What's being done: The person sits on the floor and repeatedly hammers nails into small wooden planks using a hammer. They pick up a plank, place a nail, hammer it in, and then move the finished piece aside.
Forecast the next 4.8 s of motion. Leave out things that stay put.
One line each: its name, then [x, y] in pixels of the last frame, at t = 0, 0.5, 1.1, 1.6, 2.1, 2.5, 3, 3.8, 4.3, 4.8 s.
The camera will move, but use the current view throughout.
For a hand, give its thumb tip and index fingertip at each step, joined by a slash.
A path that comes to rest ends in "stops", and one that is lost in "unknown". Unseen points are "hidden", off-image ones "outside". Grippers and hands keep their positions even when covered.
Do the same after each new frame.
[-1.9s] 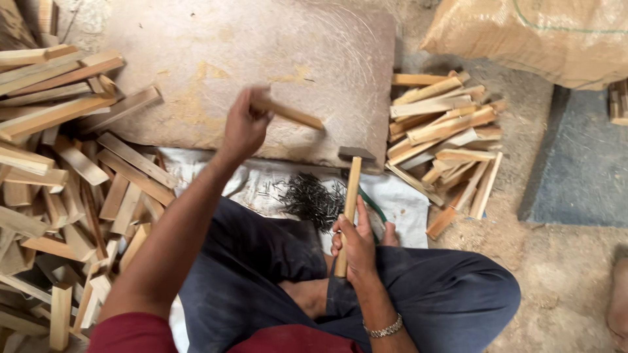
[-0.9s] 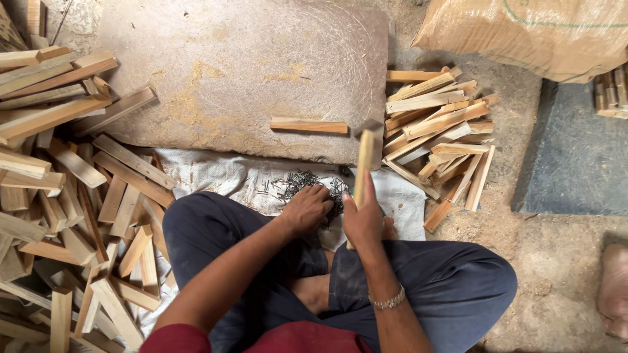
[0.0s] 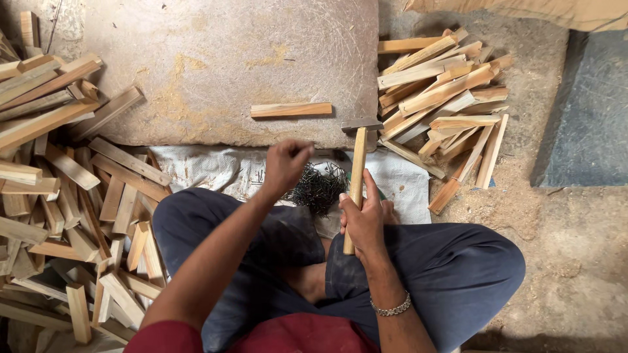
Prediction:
hammer with wooden handle: [357, 175] [354, 175] [353, 175] [354, 177] [357, 170] [347, 139] [349, 141] [351, 170] [355, 176] [350, 147]
left hand: [312, 150]/[311, 148] [321, 112]/[320, 108] [313, 111]/[316, 111] [320, 107]/[323, 105] [327, 111]/[329, 108] [329, 116]/[319, 83] [332, 116]/[317, 78] [323, 117]/[329, 87] [278, 91]/[270, 88] [319, 202]/[318, 190]
right hand: [341, 197]/[364, 171] [338, 198]/[359, 172] [337, 196]/[358, 172] [338, 199]/[360, 175] [341, 195]/[366, 165] [339, 181]/[358, 145] [342, 181]/[357, 148] [341, 207]/[360, 176] [340, 201]/[361, 175] [339, 180]/[360, 152]

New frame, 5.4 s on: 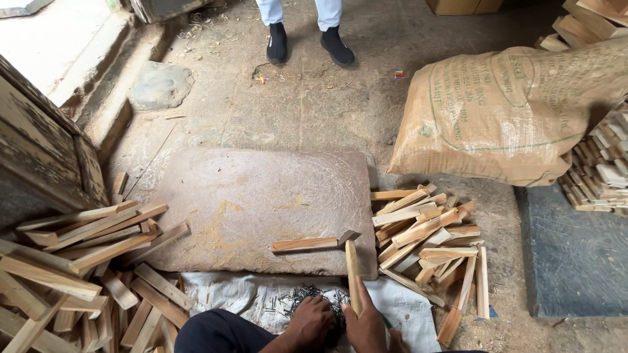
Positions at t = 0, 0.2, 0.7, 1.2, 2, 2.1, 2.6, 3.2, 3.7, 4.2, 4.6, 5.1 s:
hammer with wooden handle: [352, 272] [358, 285] [348, 282] [352, 290] [358, 269] [352, 266] [346, 270] [351, 276] [354, 312] [345, 324] [354, 306] [358, 304]
orange-toned wooden plank: [305, 244] [305, 244] [305, 244] [305, 244] [305, 244] [305, 244] [305, 244] [300, 250] [305, 248] [441, 233] [468, 290] [468, 290]
left hand: [333, 327]/[330, 323] [332, 326]/[331, 326] [314, 283]/[314, 281] [322, 245]/[325, 243] [331, 253]/[326, 232] [332, 253]/[323, 226] [334, 253]/[321, 224] [324, 251]/[317, 224] [303, 250]/[304, 233] [412, 242]/[411, 211] [283, 283]/[292, 277] [192, 299]/[197, 292]
right hand: [344, 306]/[361, 276] [349, 309]/[366, 283] [339, 320]/[355, 287] [342, 320]/[359, 291] [350, 317]/[365, 285] [346, 314]/[361, 282] [345, 309]/[357, 275] [349, 321]/[361, 289] [343, 334]/[361, 311] [337, 334]/[352, 312] [346, 330]/[360, 303] [349, 325]/[364, 300]

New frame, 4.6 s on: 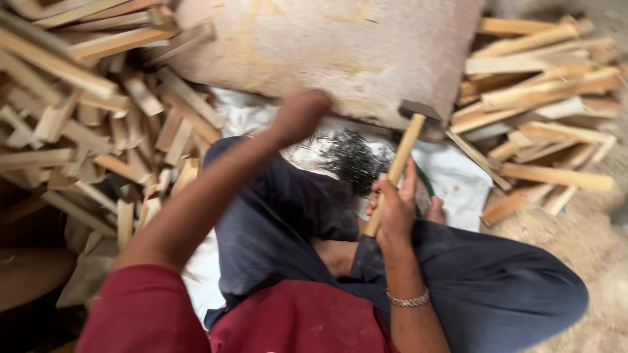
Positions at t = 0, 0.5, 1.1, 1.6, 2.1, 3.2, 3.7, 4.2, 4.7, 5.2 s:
hammer with wooden handle: [400, 159] [405, 158] [405, 166] [411, 163] [409, 143] [408, 154] [408, 157] [409, 158] [414, 150] [419, 118]
pale wooden plank: [188, 96] [188, 87] [355, 81] [356, 92] stops
left hand: [323, 117]/[334, 112] [224, 113]/[230, 106] [373, 94]/[386, 82] [362, 177]/[360, 173] [369, 175]/[367, 172] [363, 128]/[365, 125] [383, 86]/[386, 81] [386, 90]/[387, 89] [392, 94]/[393, 90] [395, 102]/[388, 56]
right hand: [383, 180]/[408, 157] [389, 176]/[414, 155] [388, 183]/[413, 162] [389, 182]/[418, 164] [389, 171]/[418, 146] [385, 173]/[415, 152] [384, 176]/[415, 157] [384, 178]/[415, 158] [389, 177]/[421, 152] [398, 170]/[424, 139]

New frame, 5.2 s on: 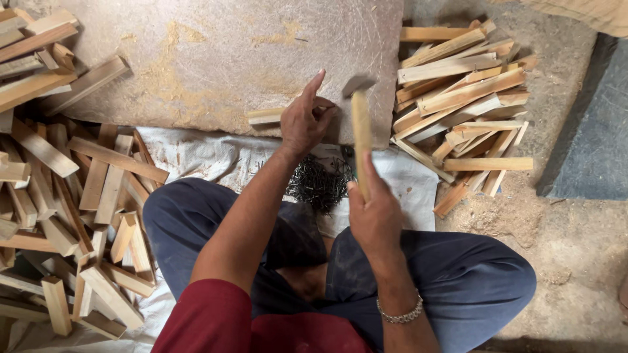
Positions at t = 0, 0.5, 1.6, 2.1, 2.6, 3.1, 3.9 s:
hammer with wooden handle: [361, 132] [361, 134] [366, 173] [367, 173] [361, 170] [362, 161] [360, 174]
left hand: [336, 113]/[321, 71] [315, 108]/[314, 68] [260, 81]/[248, 86] [305, 105]/[304, 104] [321, 195]/[321, 191] [327, 195]/[325, 187] [314, 115]/[312, 117]
right hand: [350, 185]/[369, 152] [351, 186]/[368, 154] [346, 199]/[371, 169] [347, 199]/[373, 169] [343, 199]/[367, 171] [345, 190]/[368, 161] [342, 202]/[365, 172]

